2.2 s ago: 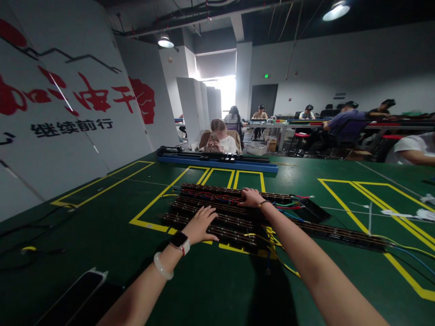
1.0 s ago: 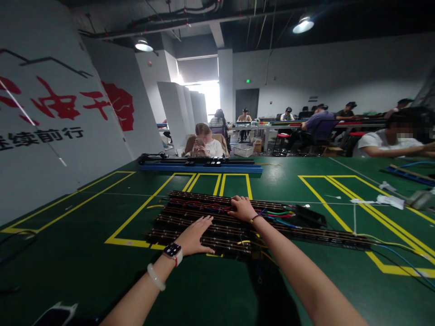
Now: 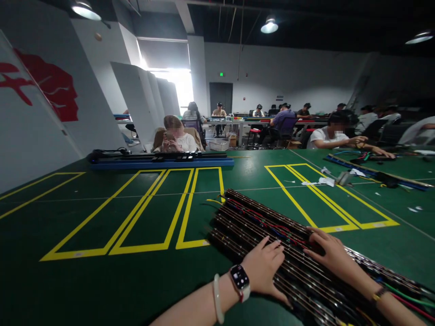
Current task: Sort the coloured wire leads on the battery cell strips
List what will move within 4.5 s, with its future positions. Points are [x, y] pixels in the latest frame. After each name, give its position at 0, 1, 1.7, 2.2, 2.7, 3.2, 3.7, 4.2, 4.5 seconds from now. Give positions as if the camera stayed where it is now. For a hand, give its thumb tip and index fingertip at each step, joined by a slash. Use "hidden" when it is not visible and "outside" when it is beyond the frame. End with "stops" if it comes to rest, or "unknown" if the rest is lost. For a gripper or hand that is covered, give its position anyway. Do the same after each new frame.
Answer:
bunch of black battery cell strips with wires: [292, 258] [350, 238] [346, 226] [334, 218] stops
black battery cell strip with coloured leads: hidden hidden hidden hidden [333, 210] [305, 194] [171, 244] [156, 251] [162, 252]
left hand: [293, 307]/[287, 255] [259, 243]/[255, 222] [203, 264]/[205, 247] [208, 269]/[212, 255] [211, 273]/[214, 261] [209, 276]/[218, 265] [218, 323]/[232, 312] [219, 313]/[218, 318] [221, 282]/[221, 303]
right hand: [305, 249]/[311, 247] [312, 240]/[314, 226] [308, 218]/[319, 217] [337, 220]/[343, 220] [341, 224]/[348, 226] [322, 214]/[328, 211] [205, 254]/[209, 247] [200, 252]/[198, 241] [233, 259]/[235, 254]

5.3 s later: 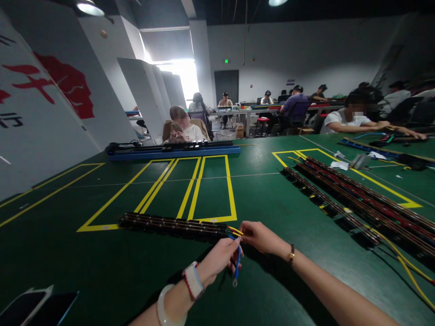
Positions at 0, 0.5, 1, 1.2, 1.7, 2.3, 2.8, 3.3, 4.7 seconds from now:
black battery cell strip with coloured leads: [175, 227] [172, 225] [171, 226] [172, 227] [170, 227] [170, 227] [170, 227] stops
left hand: [242, 238]/[243, 254] [238, 235]/[244, 237] [237, 235]/[240, 236] [237, 234]/[239, 238] [234, 232]/[240, 242] [236, 235]/[242, 240] [236, 236]/[245, 238] [238, 240]/[242, 239] [235, 238]/[233, 247]
right hand: [240, 239]/[242, 239] [242, 237]/[240, 238] [238, 250]/[232, 236] [240, 247]/[239, 243] [255, 223]/[249, 222] [249, 233]/[246, 230] [256, 240]/[246, 238] [197, 219]/[196, 219] [240, 229]/[240, 230]

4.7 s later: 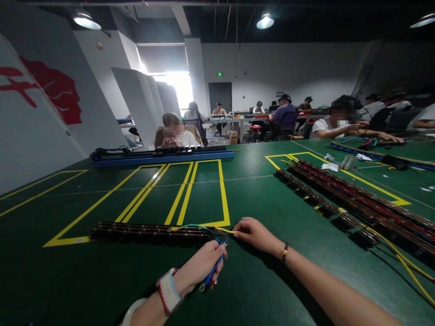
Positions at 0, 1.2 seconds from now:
left hand: [227, 244]/[226, 255] [211, 238]/[201, 236]

